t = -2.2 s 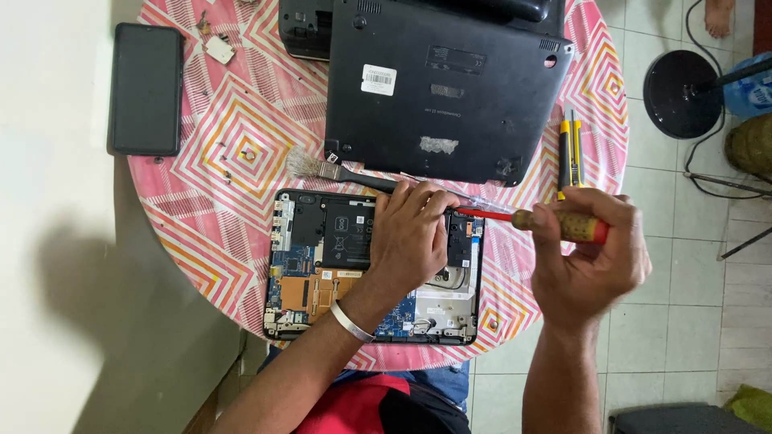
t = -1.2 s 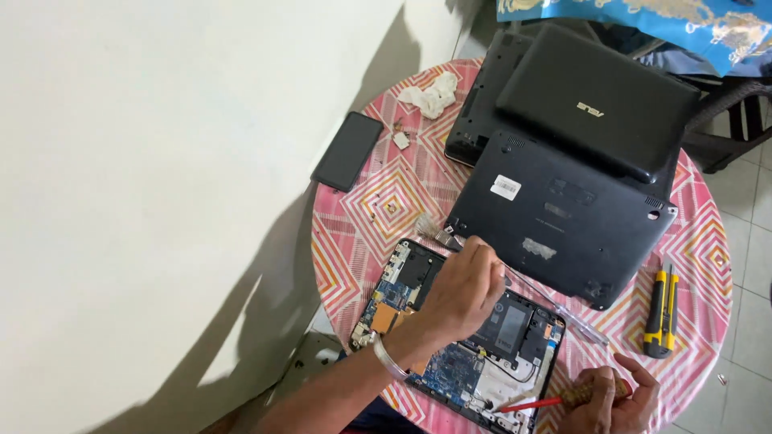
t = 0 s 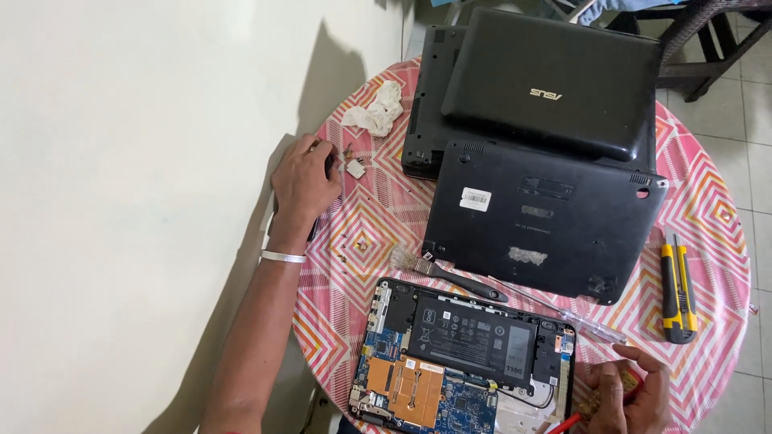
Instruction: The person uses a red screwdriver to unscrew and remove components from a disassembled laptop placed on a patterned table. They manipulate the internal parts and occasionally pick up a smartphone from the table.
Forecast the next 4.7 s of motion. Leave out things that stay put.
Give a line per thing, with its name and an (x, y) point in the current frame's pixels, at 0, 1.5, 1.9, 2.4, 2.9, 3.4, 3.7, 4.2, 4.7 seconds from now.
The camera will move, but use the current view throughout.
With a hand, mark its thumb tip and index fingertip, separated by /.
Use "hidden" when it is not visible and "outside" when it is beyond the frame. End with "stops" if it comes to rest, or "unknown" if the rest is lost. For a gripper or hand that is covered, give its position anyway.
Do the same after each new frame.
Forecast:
red screwdriver: (587, 410) (586, 413) (611, 418) (626, 369) (628, 366) (633, 367) (631, 365) stops
left hand: (334, 163)/(330, 159) (505, 377)/(512, 372) (514, 339)/(518, 337) (545, 315)/(552, 310) (537, 314)/(547, 306) (540, 316)/(554, 317) (540, 322)/(555, 325) (535, 325)/(553, 311) (536, 325)/(552, 313)
right hand: (614, 355)/(622, 347) (617, 368)/(621, 353) (669, 384)/(655, 385) (632, 378)/(664, 382) (626, 371)/(664, 373) (649, 383)/(685, 380) (645, 387)/(693, 385) (663, 397)/(693, 391) (666, 396)/(695, 389)

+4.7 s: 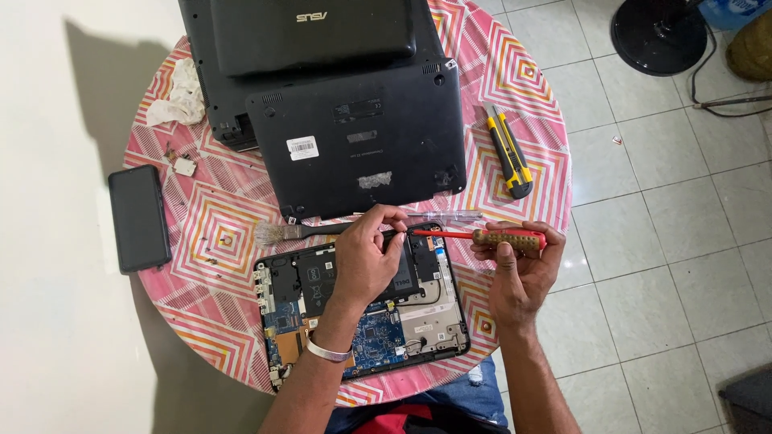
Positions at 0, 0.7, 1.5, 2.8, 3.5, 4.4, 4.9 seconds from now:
red screwdriver: (478, 236) (468, 229) (466, 230) (457, 224) stops
left hand: (400, 235)/(406, 219) (400, 236)/(409, 223) (397, 232)/(409, 220) (394, 234)/(401, 233) stops
right hand: (508, 243)/(530, 227) (493, 229)/(522, 197) (490, 231)/(517, 199) (480, 225)/(507, 190) (481, 221)/(507, 186) (485, 224)/(511, 191) (486, 225)/(510, 192)

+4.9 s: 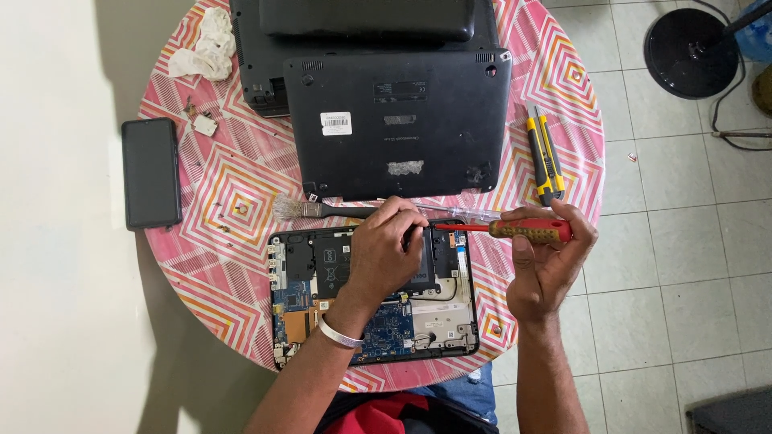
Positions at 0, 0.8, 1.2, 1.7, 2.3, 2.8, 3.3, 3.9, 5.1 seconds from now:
red screwdriver: (497, 229) (486, 231) (471, 217) (424, 211) (438, 233) (457, 224) (456, 225) (451, 261) (445, 237)
left hand: (420, 226)/(426, 225) (419, 228)/(424, 226) (419, 227)/(427, 224) (417, 231)/(425, 233) (429, 228)/(436, 229) (437, 232)/(439, 216) (441, 240)/(442, 224) (437, 232)/(442, 231) (451, 243)/(460, 231)
right hand: (525, 232)/(556, 201) (506, 238)/(538, 205) (453, 215)/(496, 192) (401, 208)/(424, 194) (433, 234)/(429, 215) (433, 206)/(452, 199) (424, 225)/(446, 208) (439, 244)/(413, 228) (443, 240)/(393, 184)

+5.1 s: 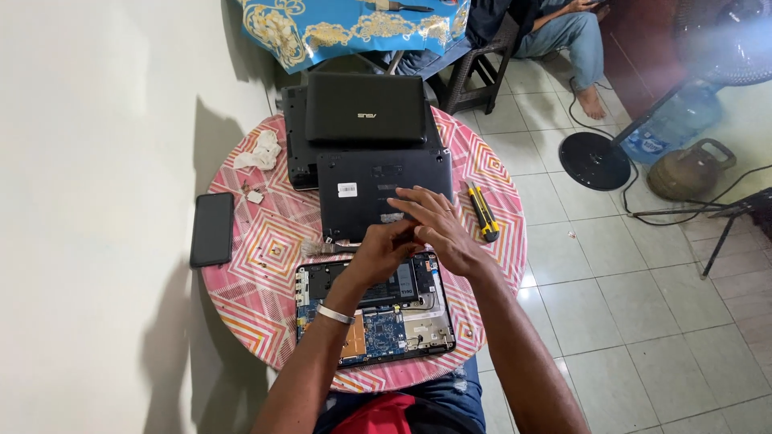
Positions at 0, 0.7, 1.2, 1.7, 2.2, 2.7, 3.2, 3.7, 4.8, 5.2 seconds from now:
red screwdriver: (419, 234) (428, 236) (437, 219) (436, 221) (432, 220) (416, 231) (423, 226) (424, 229) (438, 227) (436, 240)
left hand: (423, 243)/(428, 235) (443, 249)/(450, 241) (437, 244)/(447, 217) (463, 231)/(462, 200) (451, 240)/(449, 217) (441, 233)/(429, 215) (422, 244)/(420, 231) (433, 248)/(436, 240) (425, 239)/(433, 234) (356, 234)/(367, 227)
right hand: (417, 228)/(388, 203) (419, 236)/(402, 211) (425, 219)/(429, 206) (422, 218)/(425, 212) (418, 216)/(411, 215) (424, 230)/(404, 218) (402, 221)/(424, 229) (424, 231)/(420, 211) (426, 227)/(432, 213) (424, 224)/(431, 226)

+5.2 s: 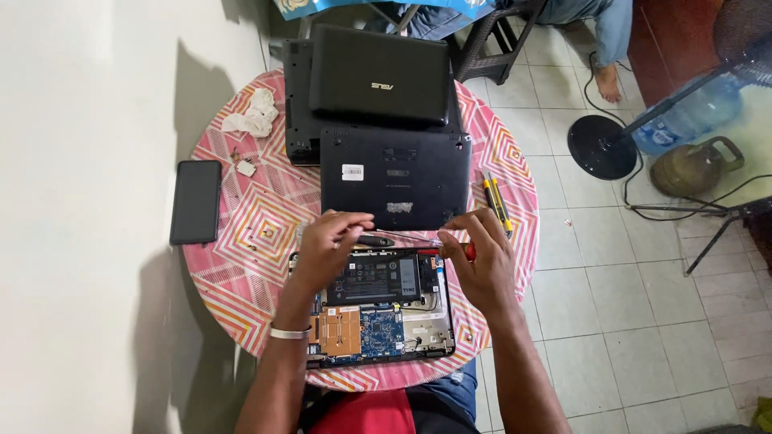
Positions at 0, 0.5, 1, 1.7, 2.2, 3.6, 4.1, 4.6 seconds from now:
red screwdriver: (454, 251) (444, 239) (440, 229) (455, 250) (442, 243) (457, 257) (460, 268) (469, 279)
left hand: (361, 231)/(373, 222) (264, 255)/(275, 250) (265, 251)/(277, 247) (267, 246)/(278, 246) (266, 244)/(276, 244) (267, 247)/(278, 245) (275, 255)/(287, 245) (286, 268)/(295, 249)
right hand: (442, 232)/(448, 234) (449, 231)/(442, 226) (441, 221)/(446, 221) (465, 263)/(452, 245) (468, 244)/(441, 245) (455, 257)/(456, 261) (448, 268)/(450, 254) (453, 275)/(450, 260)

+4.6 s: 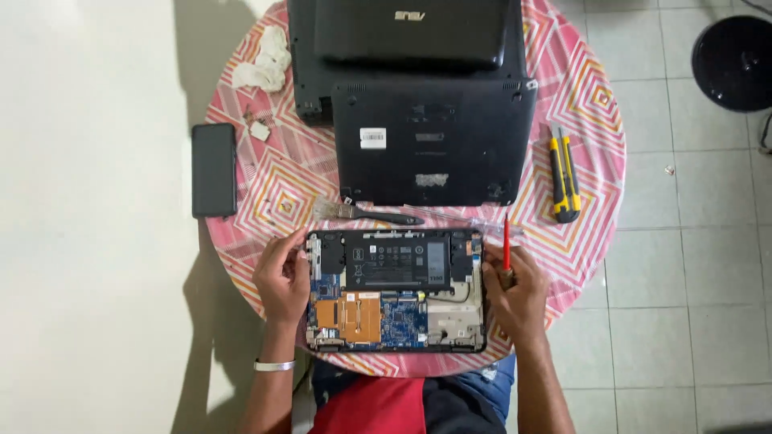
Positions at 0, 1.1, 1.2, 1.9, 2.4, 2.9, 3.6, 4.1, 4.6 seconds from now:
red screwdriver: (507, 272) (502, 266) (503, 265) (504, 266) (508, 265) (509, 262) (509, 263) (512, 258) (515, 253)
left hand: (297, 251)/(304, 231) (299, 251)/(306, 234) (298, 250)/(305, 233) (295, 249)/(302, 233) (296, 250)/(301, 233) (297, 248)/(301, 230) (279, 251)/(294, 237) (373, 382)/(359, 375) unknown
right hand: (486, 266)/(485, 247) (491, 263)/(491, 245) (492, 262)/(490, 242) (492, 262)/(489, 244) (494, 260)/(490, 249) (493, 256)/(491, 247) (493, 264)/(494, 240) (493, 263)/(501, 235) (494, 262)/(513, 233)

